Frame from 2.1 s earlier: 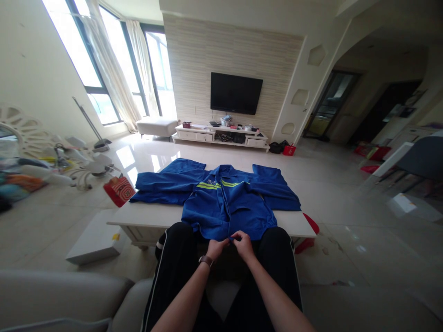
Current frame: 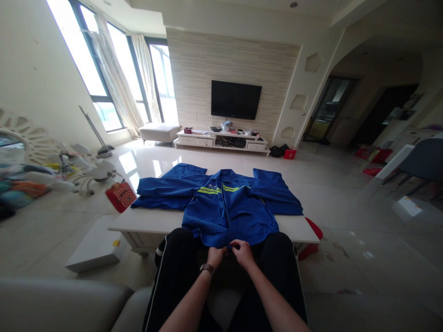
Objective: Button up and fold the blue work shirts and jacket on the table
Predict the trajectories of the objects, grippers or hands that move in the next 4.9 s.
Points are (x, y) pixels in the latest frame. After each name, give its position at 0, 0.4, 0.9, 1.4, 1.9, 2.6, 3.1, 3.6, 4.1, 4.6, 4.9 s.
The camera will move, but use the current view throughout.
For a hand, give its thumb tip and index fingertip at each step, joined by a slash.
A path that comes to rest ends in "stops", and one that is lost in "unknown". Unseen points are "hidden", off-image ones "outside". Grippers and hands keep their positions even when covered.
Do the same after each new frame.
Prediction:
left hand: (231, 246)/(228, 244) (232, 245)/(229, 246) (231, 245)/(230, 251) (230, 245)/(230, 253) (231, 245)/(229, 247) (231, 244)/(229, 242) (231, 246)/(229, 249) (233, 247)/(231, 245) (232, 246)/(230, 245) (231, 247)/(231, 246) (231, 248)/(231, 249)

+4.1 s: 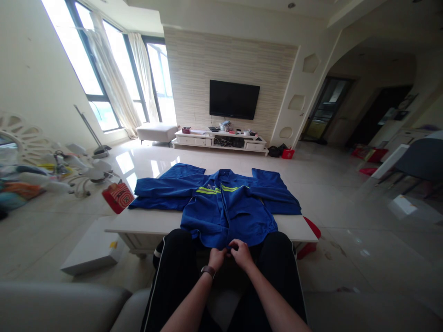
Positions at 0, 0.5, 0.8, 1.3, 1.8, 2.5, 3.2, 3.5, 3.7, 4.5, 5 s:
left hand: (231, 246)/(229, 245) (230, 247)/(230, 246) (230, 248)/(230, 249) (230, 250)/(229, 256) (231, 248)/(229, 253) (230, 248)/(229, 246) (231, 247)/(229, 250) (230, 247)/(230, 248) (231, 246)/(231, 253) stops

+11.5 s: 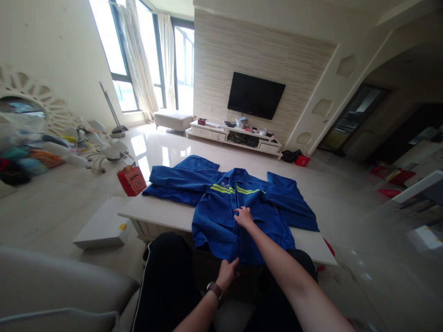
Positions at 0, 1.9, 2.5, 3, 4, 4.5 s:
blue work jacket with yellow stripes: (237, 212) (238, 208) (245, 210) (243, 205) stops
left hand: (241, 255)/(239, 261) (245, 267)/(247, 282) (242, 234)/(242, 230) (245, 227)/(246, 229) (252, 225)/(248, 226) (248, 226)/(248, 223)
right hand: (235, 216)/(234, 211) (256, 200)/(257, 203) (255, 231)/(249, 232) (250, 222)/(247, 218) (249, 222)/(248, 223) (248, 221)/(248, 222)

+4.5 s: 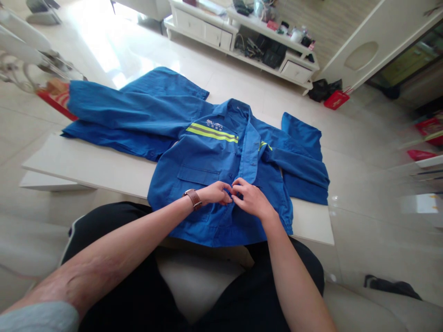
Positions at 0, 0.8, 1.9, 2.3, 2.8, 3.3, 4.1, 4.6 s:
left hand: (231, 203)/(234, 196) (229, 198)/(232, 191) (224, 203)/(226, 203) (222, 200)/(228, 201) (228, 196)/(227, 197) (222, 197)/(224, 198) stops

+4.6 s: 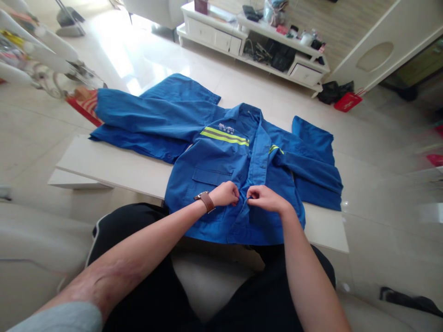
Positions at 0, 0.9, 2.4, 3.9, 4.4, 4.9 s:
left hand: (235, 200)/(238, 200) (236, 199)/(239, 200) (239, 196)/(238, 191) (244, 196)/(240, 197) (242, 200)/(239, 201) (236, 201)/(235, 203)
right hand: (250, 201)/(249, 202) (244, 197)/(243, 198) (245, 200)/(242, 200) (245, 192)/(245, 195) stops

